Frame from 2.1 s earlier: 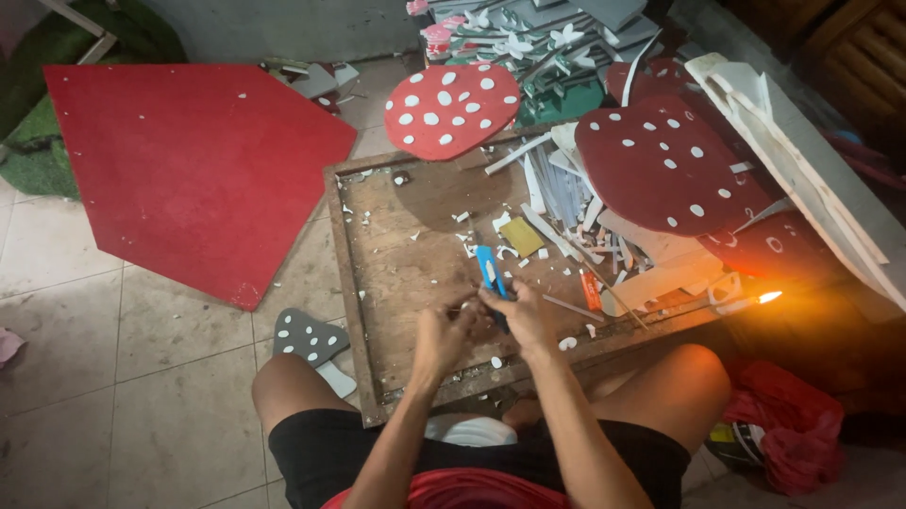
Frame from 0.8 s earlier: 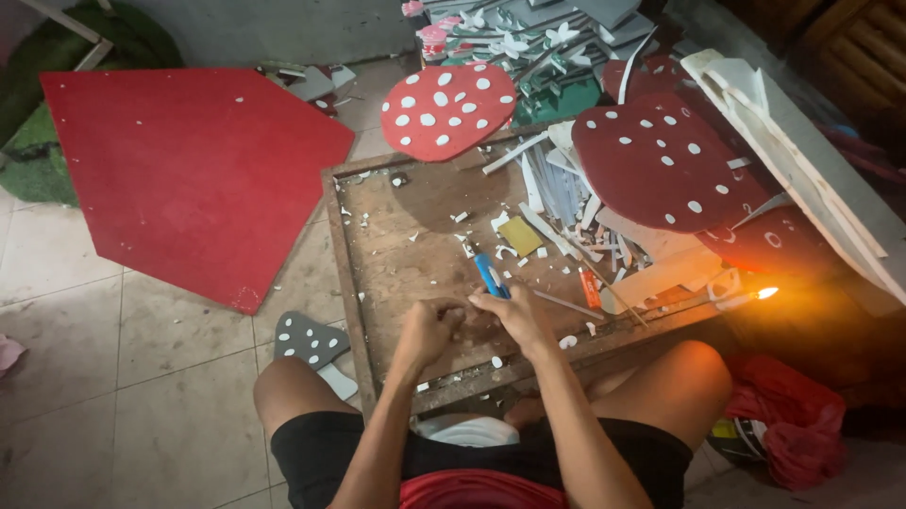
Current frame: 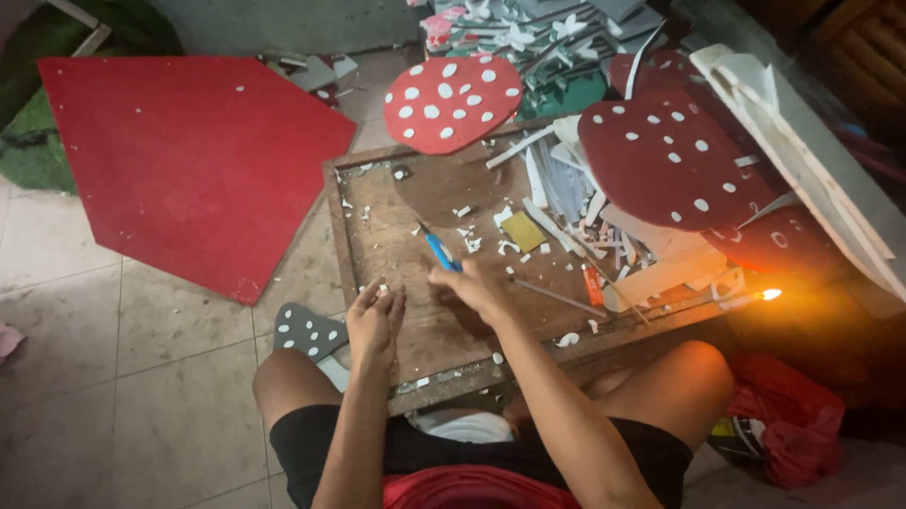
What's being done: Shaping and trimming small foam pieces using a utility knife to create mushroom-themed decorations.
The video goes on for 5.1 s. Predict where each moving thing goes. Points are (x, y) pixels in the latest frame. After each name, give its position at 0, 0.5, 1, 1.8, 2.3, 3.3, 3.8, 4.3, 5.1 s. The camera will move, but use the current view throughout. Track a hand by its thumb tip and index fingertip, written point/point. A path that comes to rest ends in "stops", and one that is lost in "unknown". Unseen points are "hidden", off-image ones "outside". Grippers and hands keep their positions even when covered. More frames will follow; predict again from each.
blue utility knife: (440, 252) (454, 286) (447, 295) (441, 294) stops
small rounded white foam piece: (384, 290) (411, 277) (425, 270) stops
left hand: (384, 288)/(380, 279) (412, 291)/(410, 272) (423, 280)/(423, 268) (425, 275)/(422, 268) stops
right hand: (423, 278)/(443, 284) (452, 301)/(464, 298) (447, 314)/(454, 317) (438, 316)/(446, 323) (451, 333)/(445, 291) (447, 332)/(439, 290) (445, 321)/(437, 286) (440, 322)/(435, 289) (453, 327)/(444, 291)

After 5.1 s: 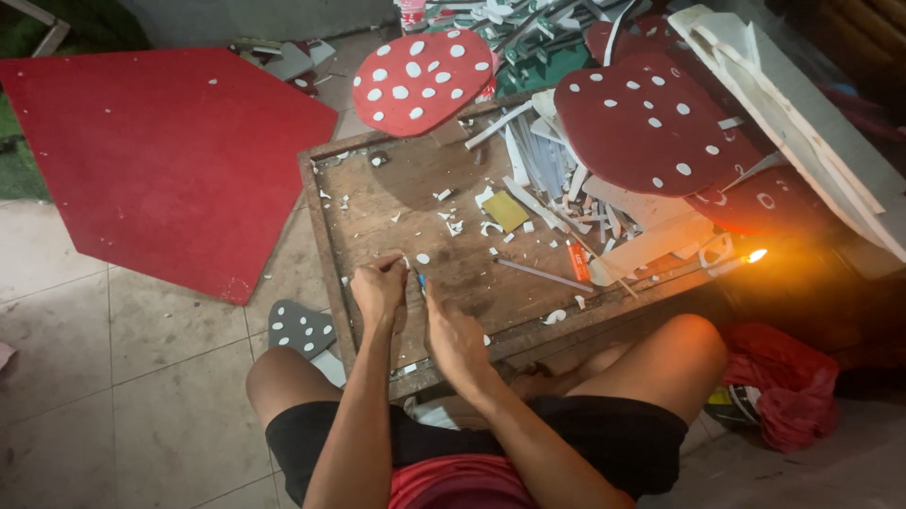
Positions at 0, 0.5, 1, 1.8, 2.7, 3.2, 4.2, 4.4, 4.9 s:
right hand: (438, 319)/(427, 283) (436, 324)/(423, 284) (436, 327)/(422, 288) (433, 315)/(423, 280) (434, 318)/(422, 277) (433, 319)/(424, 281) (428, 313)/(418, 279) (424, 288)/(430, 336) (436, 317)/(431, 289)

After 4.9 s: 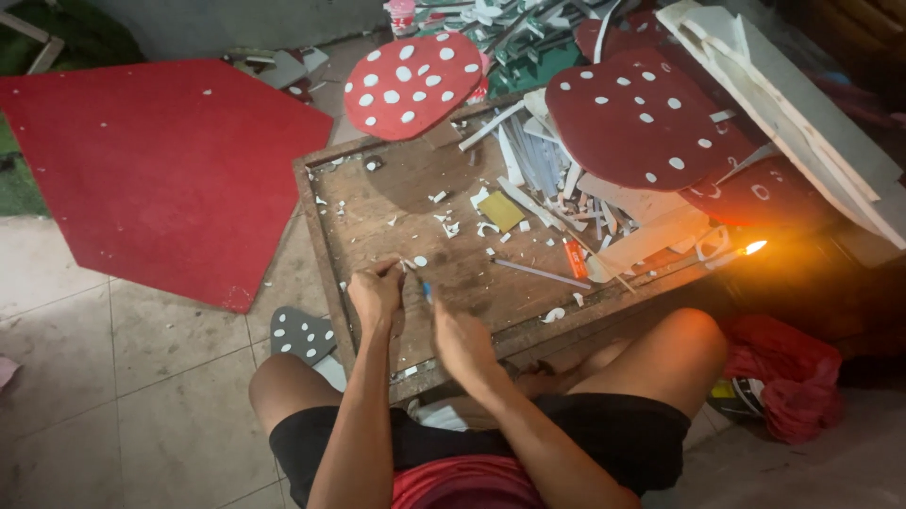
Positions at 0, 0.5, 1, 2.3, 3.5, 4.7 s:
blue utility knife: (425, 287) (419, 281) (416, 286) (413, 283) (467, 275) (460, 273)
left hand: (401, 270)/(400, 265) (399, 271)/(399, 263) (401, 271)/(399, 264) (400, 270)/(398, 263) (396, 255)/(402, 246) (423, 270)/(418, 259)
right hand: (435, 319)/(429, 291) (434, 316)/(426, 283) (434, 325)/(422, 288) (425, 313)/(420, 287) (468, 298)/(477, 270) (465, 296)/(468, 288)

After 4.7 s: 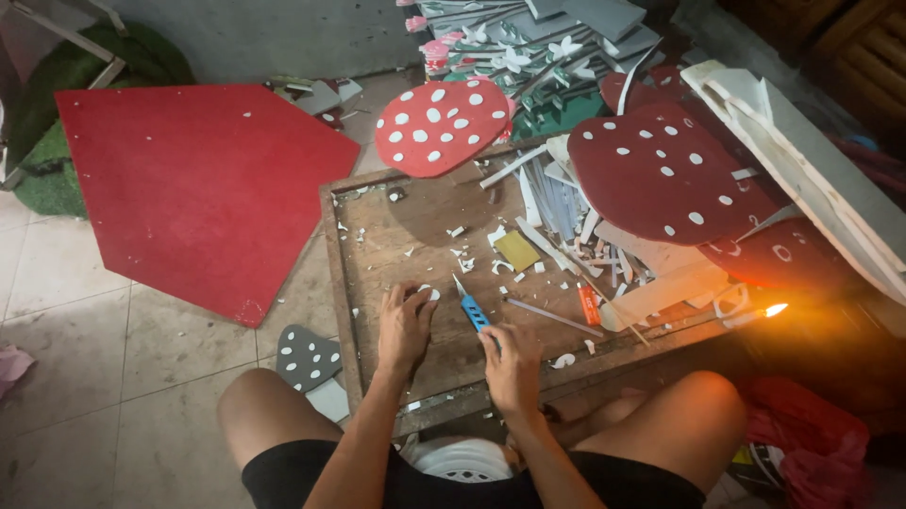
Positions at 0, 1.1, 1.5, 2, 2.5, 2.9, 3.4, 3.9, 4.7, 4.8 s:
blue utility knife: (473, 311) (479, 325) (477, 317) (477, 315) (476, 316) (485, 327) (514, 295) (543, 292) (544, 293) (560, 294)
small rounded white foam piece: (423, 290) (431, 299) (397, 260) stops
thin white foam oval: (433, 296) (435, 300) (418, 291) (398, 280) stops
white foam square: hidden hidden hidden hidden hidden hidden hidden hidden (463, 283) (469, 266)
left hand: (436, 305)/(431, 294) (443, 308)/(429, 294) (409, 275)/(409, 263) (433, 307)/(427, 301) (435, 317)/(431, 315) (429, 318)/(433, 312) (427, 289)/(430, 280) (504, 240)/(491, 234) (448, 295)/(452, 281) (473, 278)/(477, 264)
right hand: (476, 335)/(479, 327) (476, 337)/(495, 319) (480, 338)/(488, 320) (490, 329)/(505, 330) (492, 328)/(493, 334) (506, 307)/(515, 311) (511, 311)/(515, 308) (544, 310)/(533, 301) (554, 300)/(530, 314) (557, 307)/(559, 306)

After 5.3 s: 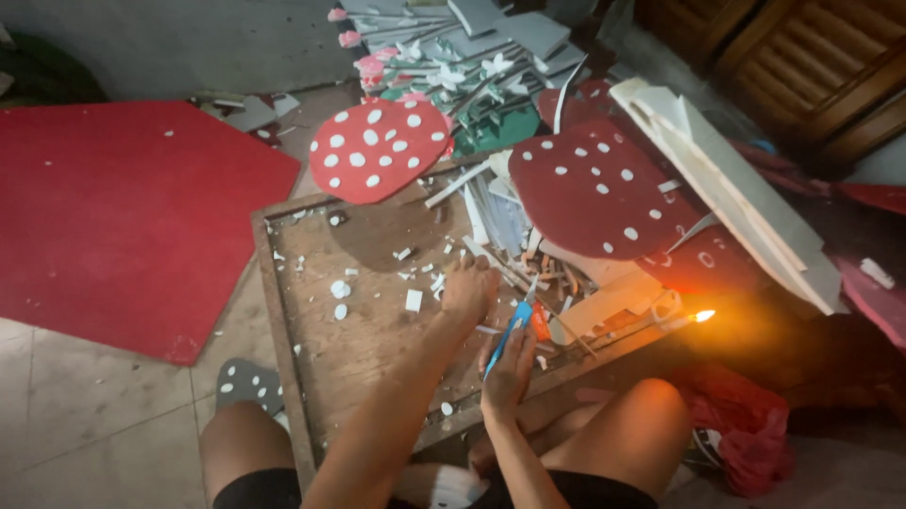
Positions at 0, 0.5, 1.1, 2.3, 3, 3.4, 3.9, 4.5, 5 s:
blue utility knife: (515, 325) (428, 339) (403, 358) (394, 358) (395, 355) (393, 349) (394, 352) (399, 351) (408, 365)
left hand: (487, 288)/(487, 286) (373, 335)/(369, 326) (376, 341)/(375, 333) (375, 346)/(376, 333) (375, 341)/(375, 333) (374, 340)/(366, 324) (382, 342)/(377, 338) (381, 343)/(381, 337) (376, 342)/(378, 329)
right hand: (519, 333)/(504, 330) (428, 348)/(437, 337) (413, 379)/(412, 349) (407, 378)/(402, 352) (401, 370)/(406, 349) (400, 365)/(398, 343) (408, 368)/(404, 351) (405, 366)/(411, 359) (415, 382)/(418, 359)

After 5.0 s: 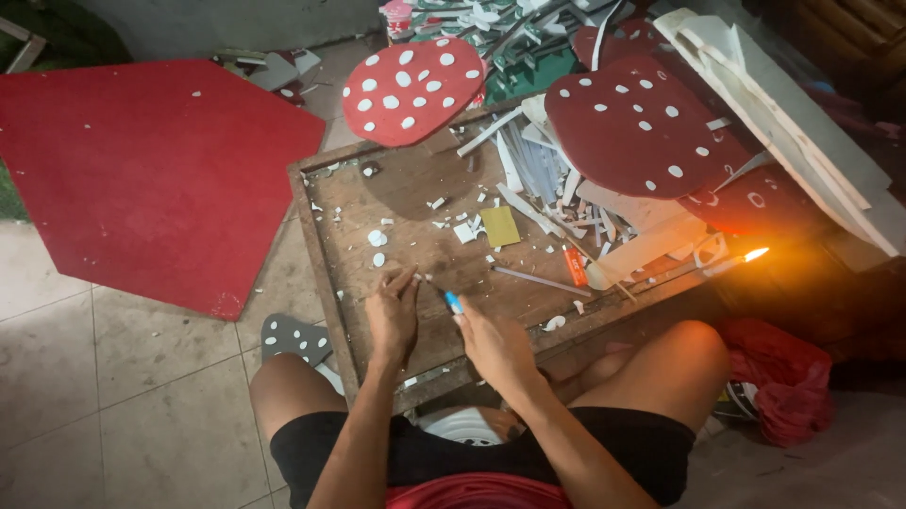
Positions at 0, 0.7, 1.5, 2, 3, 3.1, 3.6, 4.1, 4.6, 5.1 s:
blue utility knife: (452, 301) (436, 284) (433, 283) (431, 276) (435, 286) (432, 283) (430, 285) (432, 285) (425, 282) (430, 290)
left hand: (418, 282)/(419, 271) (413, 279)/(411, 272) (414, 281)/(414, 272) (414, 277)/(411, 269) (417, 280)/(414, 272) (416, 281)/(414, 273) (415, 279)/(411, 271) (410, 276)/(407, 267) (407, 278)/(405, 270) (400, 276)/(397, 268)
right hand: (458, 318)/(460, 298) (452, 298)/(442, 282) (444, 298)/(445, 302) (441, 284)/(444, 281) (443, 306)/(447, 302) (438, 301)/(442, 297) (435, 301)/(439, 295) (445, 301)/(437, 280) (438, 296)/(436, 294) (439, 303)/(442, 301)

